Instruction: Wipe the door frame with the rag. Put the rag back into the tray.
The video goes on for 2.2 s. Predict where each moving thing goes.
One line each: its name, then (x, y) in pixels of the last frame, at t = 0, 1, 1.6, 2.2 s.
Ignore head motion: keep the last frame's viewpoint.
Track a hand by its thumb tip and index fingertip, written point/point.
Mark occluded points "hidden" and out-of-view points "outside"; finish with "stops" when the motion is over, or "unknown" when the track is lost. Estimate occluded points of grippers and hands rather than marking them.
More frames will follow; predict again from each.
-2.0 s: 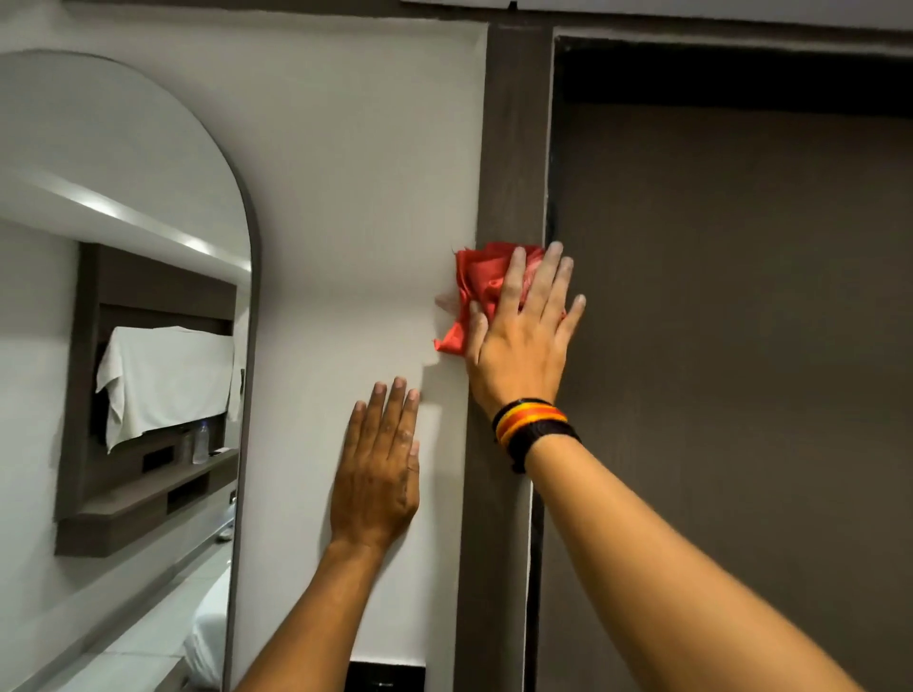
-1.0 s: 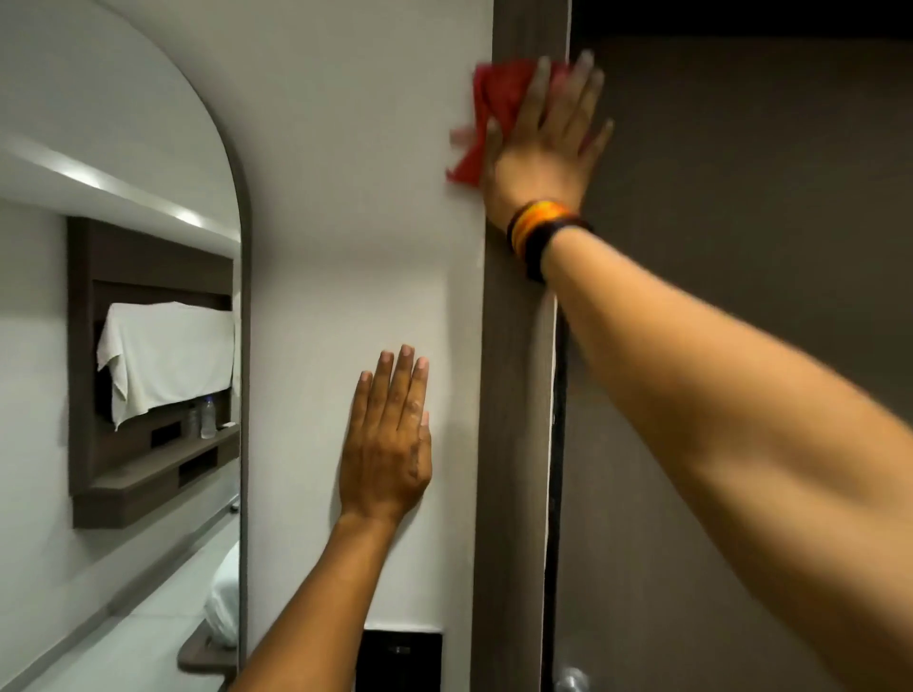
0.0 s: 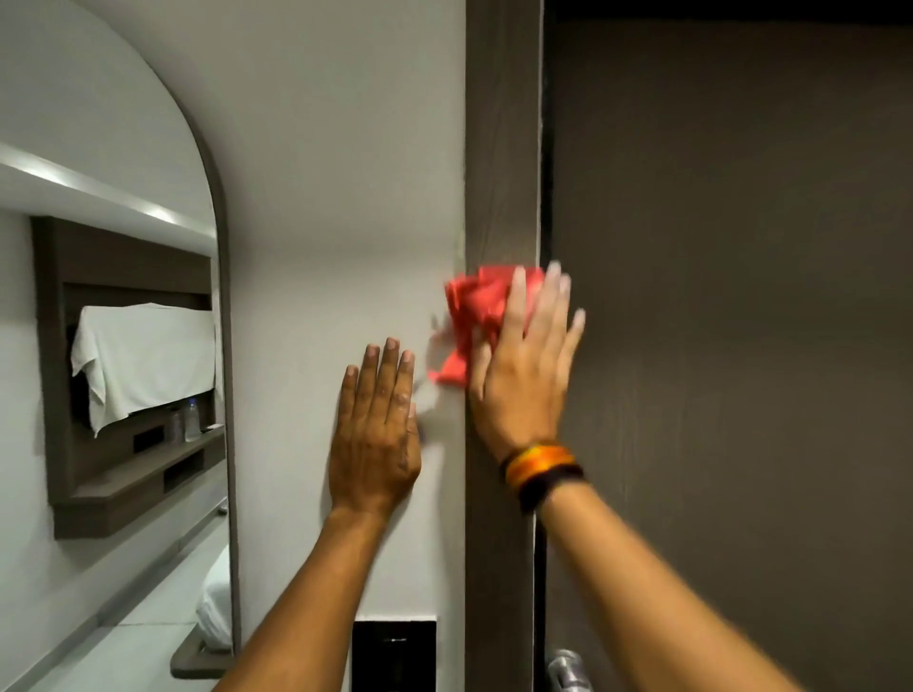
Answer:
red cloth rag: (488, 315) (530, 384) outside hidden
left hand: (402, 407)/(398, 356) (518, 375)/(504, 385) outside unknown
right hand: (479, 338)/(522, 275) (543, 417)/(592, 333) outside unknown

